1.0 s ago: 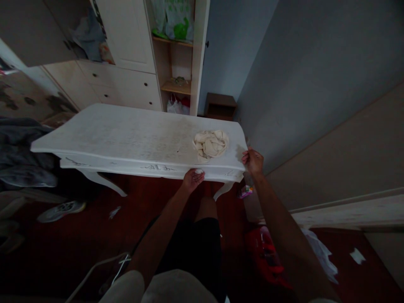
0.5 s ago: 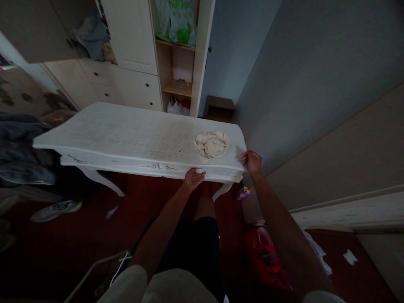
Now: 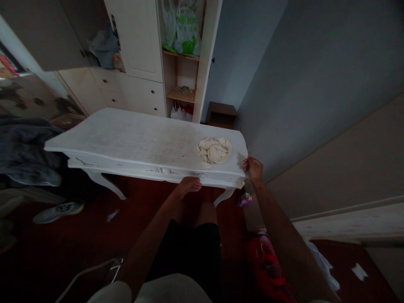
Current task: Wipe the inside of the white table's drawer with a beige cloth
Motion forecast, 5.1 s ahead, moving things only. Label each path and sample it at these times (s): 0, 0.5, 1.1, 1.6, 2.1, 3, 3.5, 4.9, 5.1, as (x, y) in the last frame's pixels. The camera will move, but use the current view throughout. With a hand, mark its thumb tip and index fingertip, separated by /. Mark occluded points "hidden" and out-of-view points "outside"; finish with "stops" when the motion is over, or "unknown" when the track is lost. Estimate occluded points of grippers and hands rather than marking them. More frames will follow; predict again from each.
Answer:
white table drawer: (203, 178) (203, 178) (203, 178) (203, 178) (203, 178) (202, 189) (197, 203) (197, 209) (198, 209)
left hand: (199, 178)/(200, 181) (184, 145)/(183, 145) (186, 153)/(188, 150) (179, 144)/(182, 145) stops
right hand: (249, 155)/(244, 162) (248, 155)/(243, 162) (245, 155)/(242, 162) (235, 173)/(234, 170) (207, 175)/(200, 179) (200, 199)/(197, 203) (198, 229)/(190, 236) (192, 236)/(190, 233) (190, 236)/(187, 237)

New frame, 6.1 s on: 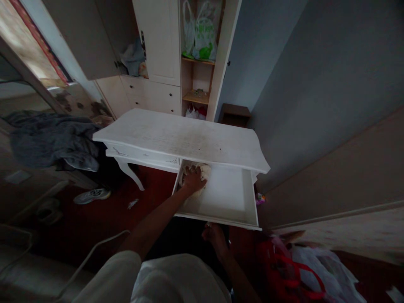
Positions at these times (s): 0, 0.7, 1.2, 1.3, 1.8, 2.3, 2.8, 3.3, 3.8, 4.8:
beige cloth: (198, 178) (196, 172) (211, 176) (216, 176) (226, 177) (227, 200) (227, 201) (200, 201) (198, 189) (199, 176)
left hand: (205, 180)/(198, 167) (208, 170)/(202, 162) (225, 173)/(222, 167) (231, 175)/(229, 169) (239, 179)/(241, 173) (239, 210)/(241, 210) (236, 216)/(238, 219) (197, 207)/(204, 210) (196, 191)/(203, 184) (203, 175)/(199, 166)

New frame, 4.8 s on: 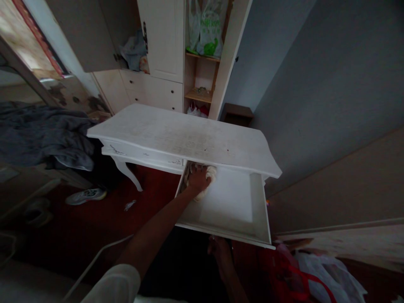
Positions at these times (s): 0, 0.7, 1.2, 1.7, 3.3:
beige cloth: (203, 178) (203, 178) (233, 184) (244, 189) (215, 216)
white table drawer: (225, 203) (223, 204) (218, 203) (216, 204) (220, 203)
left hand: (209, 178)/(204, 167) (200, 168)/(200, 164) (237, 176)/(231, 166) (252, 185)/(254, 176) (211, 229)/(221, 238)
right hand: (216, 234)/(210, 240) (219, 236)/(213, 240) (212, 232)/(208, 235) (212, 234)/(211, 229) (218, 235)/(211, 235)

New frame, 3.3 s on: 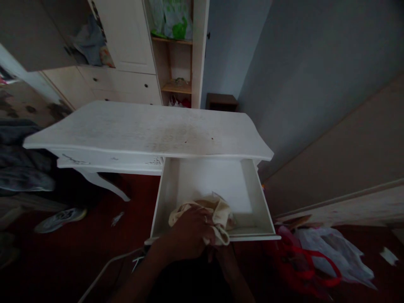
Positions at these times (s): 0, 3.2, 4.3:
beige cloth: (205, 219) (234, 198) hidden
left hand: (202, 236)/(214, 245) (243, 205)/(249, 204) unknown

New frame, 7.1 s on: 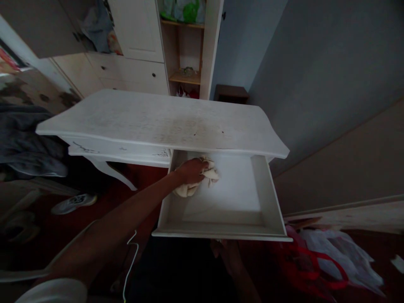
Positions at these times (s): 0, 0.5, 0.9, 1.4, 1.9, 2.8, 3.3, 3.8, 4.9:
beige cloth: (196, 177) (213, 167) (191, 128) (185, 121) stops
white table drawer: (221, 195) (221, 196) (219, 196) (219, 194) (219, 193) (220, 193) (220, 181) (217, 165) (215, 159)
left hand: (203, 177)/(208, 169) (219, 170)/(224, 154) (200, 122)/(199, 111) (170, 115)/(172, 103) (154, 128)/(155, 128) (153, 129)/(156, 129) stops
right hand: (220, 236)/(212, 242) (215, 235)/(213, 246) (216, 234)/(211, 245) (222, 236)/(212, 238) (223, 237)/(212, 238) (228, 231)/(216, 234) (226, 201)/(215, 206) (220, 169)/(211, 177) (207, 161)/(212, 170)

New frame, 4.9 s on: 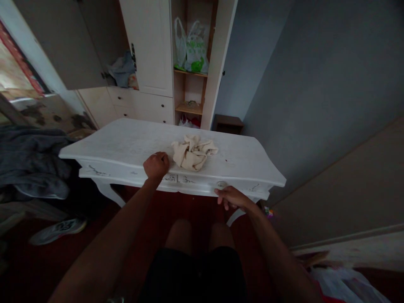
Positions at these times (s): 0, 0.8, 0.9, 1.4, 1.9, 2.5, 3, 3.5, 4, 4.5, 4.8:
beige cloth: (193, 152) (190, 156) (190, 156) (188, 178) (196, 189) (181, 190) (206, 196) (229, 201) (243, 198) (231, 201) (205, 198)
right hand: (214, 187)/(219, 197) (177, 153)/(192, 137) (177, 154)/(187, 143) (182, 180)/(180, 168) (196, 195)/(187, 189) (177, 190)/(171, 187) (205, 202)/(201, 192) (233, 206)/(225, 199) (248, 200)/(247, 188) (236, 193)/(240, 185) (209, 190)/(212, 181)

